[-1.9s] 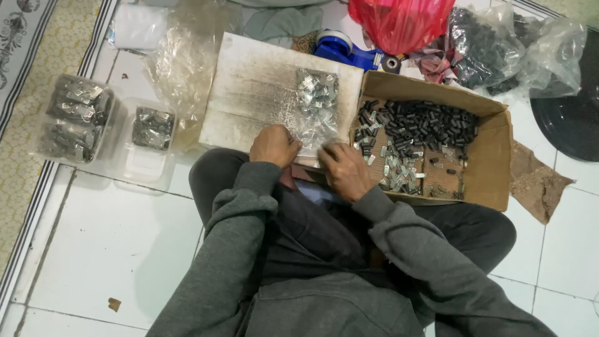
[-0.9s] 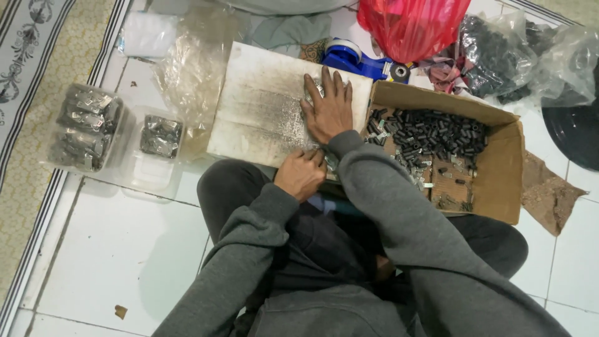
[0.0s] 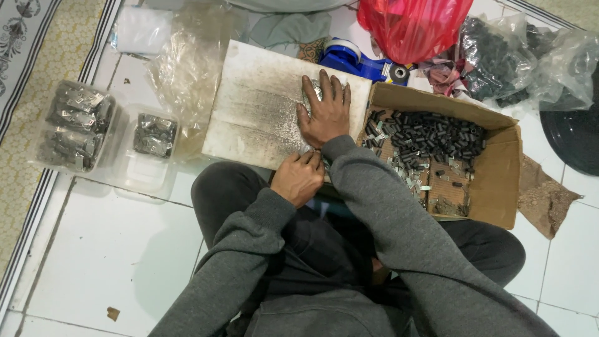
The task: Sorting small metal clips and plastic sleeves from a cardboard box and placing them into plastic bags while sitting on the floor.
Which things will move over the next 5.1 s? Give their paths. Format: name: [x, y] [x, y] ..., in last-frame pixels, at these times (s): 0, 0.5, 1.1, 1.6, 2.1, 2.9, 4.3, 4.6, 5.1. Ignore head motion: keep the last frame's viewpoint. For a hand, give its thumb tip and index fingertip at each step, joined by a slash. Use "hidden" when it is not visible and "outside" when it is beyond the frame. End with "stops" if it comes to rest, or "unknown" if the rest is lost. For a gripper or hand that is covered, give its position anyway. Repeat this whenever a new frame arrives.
left hand: [319, 169]/[321, 162] [319, 171]/[318, 169] [321, 165]/[321, 163] [310, 154]/[308, 140] [308, 147]/[296, 138] [302, 145]/[296, 139] [301, 148]/[298, 143] [302, 149]/[298, 144] [307, 155]/[308, 150]
right hand: [300, 105]/[304, 77] [308, 96]/[320, 65] [335, 174]/[331, 169] [341, 154]/[337, 136] [340, 149]/[341, 140] [305, 105]/[308, 80] stops

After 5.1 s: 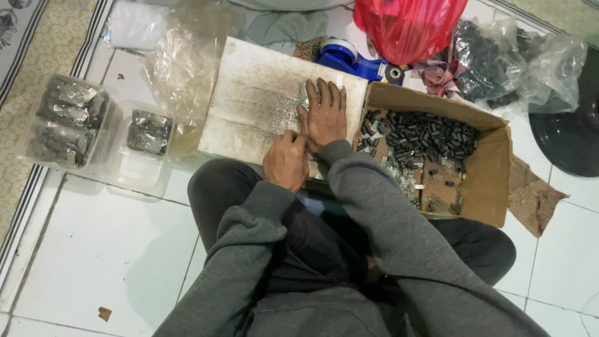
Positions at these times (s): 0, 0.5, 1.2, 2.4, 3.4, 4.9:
left hand: [304, 154]/[304, 149] [301, 154]/[302, 156] [300, 157]/[302, 156] [309, 132]/[308, 125] [311, 132]/[302, 128] [315, 117]/[318, 115]
right hand: [299, 106]/[308, 81] [303, 95]/[304, 78] [322, 102]/[333, 74] [342, 137]/[341, 125] [342, 130]/[345, 119] [337, 114]/[332, 111]

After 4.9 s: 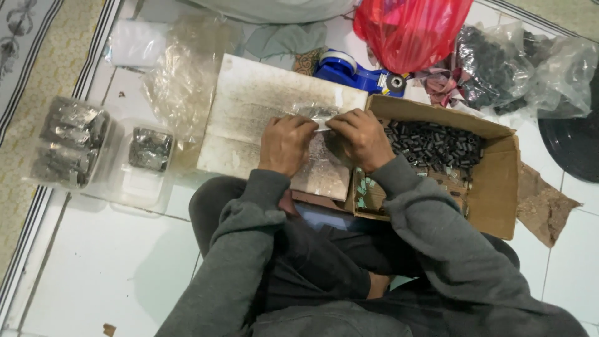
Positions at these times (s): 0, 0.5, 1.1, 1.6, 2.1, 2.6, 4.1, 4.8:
clear plastic bag of metal clips: [318, 122] [322, 115] [310, 139] [315, 142] [315, 137] [316, 134] [309, 138] [302, 136]
left hand: [313, 131]/[316, 129] [314, 104]/[316, 99] [311, 130]/[292, 112] [312, 129]/[288, 114] [307, 131]/[276, 114] [312, 135]/[295, 115] [319, 147]/[308, 117] [318, 148]/[313, 117]
right hand: [335, 128]/[329, 125] [341, 107]/[337, 101] [319, 123]/[325, 110] [322, 116]/[333, 113] [332, 143]/[355, 121] [330, 137]/[349, 117] [301, 147]/[317, 115] [301, 144]/[320, 112]

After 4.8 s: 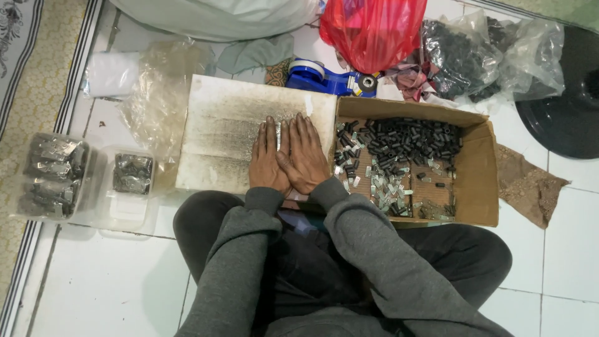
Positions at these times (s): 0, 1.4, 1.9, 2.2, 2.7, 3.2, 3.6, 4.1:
clear plastic bag of metal clips: [280, 144] [300, 139] [295, 154] stops
strip of clear tape: hidden hidden hidden hidden [353, 77] [351, 88] [358, 75] [329, 106]
left hand: [293, 155]/[285, 125] [308, 142]/[278, 106] [327, 82]/[316, 60] [325, 84]/[314, 64] [333, 87]/[328, 72] [332, 88]/[325, 74] [329, 103]/[322, 81] [329, 108]/[322, 103]
right hand: [272, 153]/[289, 120] [307, 140]/[331, 105] [337, 77]/[340, 73] [336, 80]/[339, 80] [361, 86]/[366, 91] [354, 95]/[358, 97] [363, 83]/[361, 77] [335, 132]/[329, 120]

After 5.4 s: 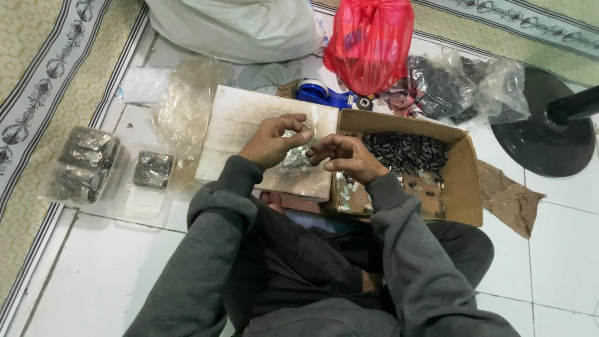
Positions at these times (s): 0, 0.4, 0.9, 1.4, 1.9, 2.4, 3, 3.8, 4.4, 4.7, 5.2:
clear plastic bag of metal clips: [296, 157] [296, 157] [296, 157] [298, 152] [305, 147] [301, 148] stops
strip of clear tape: [310, 141] [315, 140] [313, 118] [313, 118] hidden hidden [327, 141] [328, 141] [328, 138] [314, 139] [305, 144]
left hand: [312, 136]/[311, 137] [292, 130]/[282, 118] [281, 133]/[279, 122] [292, 136]/[289, 131] [293, 154]/[293, 158] [289, 163]/[285, 153] [288, 156]/[284, 153] [287, 152]/[281, 153] stops
right hand: [323, 168]/[314, 147] [318, 145]/[316, 145] [310, 134]/[310, 109] [311, 136]/[311, 112] [321, 150]/[317, 131] [312, 161]/[314, 131] [320, 158]/[327, 132] [316, 157]/[328, 134] [321, 146]/[328, 133] [311, 149]/[317, 144] [311, 155]/[317, 148]

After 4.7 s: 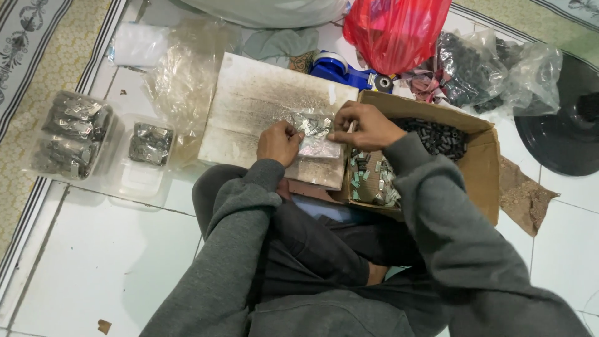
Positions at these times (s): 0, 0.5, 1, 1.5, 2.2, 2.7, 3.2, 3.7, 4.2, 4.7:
strip of clear tape: [334, 127] [321, 130] [313, 129] [311, 129] [313, 125] [313, 122] [312, 120] [315, 116] hidden hidden
left hand: [299, 134]/[293, 134] [299, 134]/[294, 135] [300, 135]/[295, 135] [300, 135]/[295, 135] [310, 144]/[293, 135] [311, 145]/[293, 135] [312, 144]/[293, 135] [313, 143]/[293, 135] [296, 136]/[291, 136] [309, 145]/[303, 98]
right hand: [330, 138]/[337, 133] [327, 143]/[334, 135] [328, 129]/[325, 128] [323, 131]/[319, 129] [320, 118]/[321, 118] [317, 118]/[318, 115] [315, 116]/[316, 112] [316, 110]/[320, 106] [335, 133]/[331, 123] [321, 140]/[324, 113]

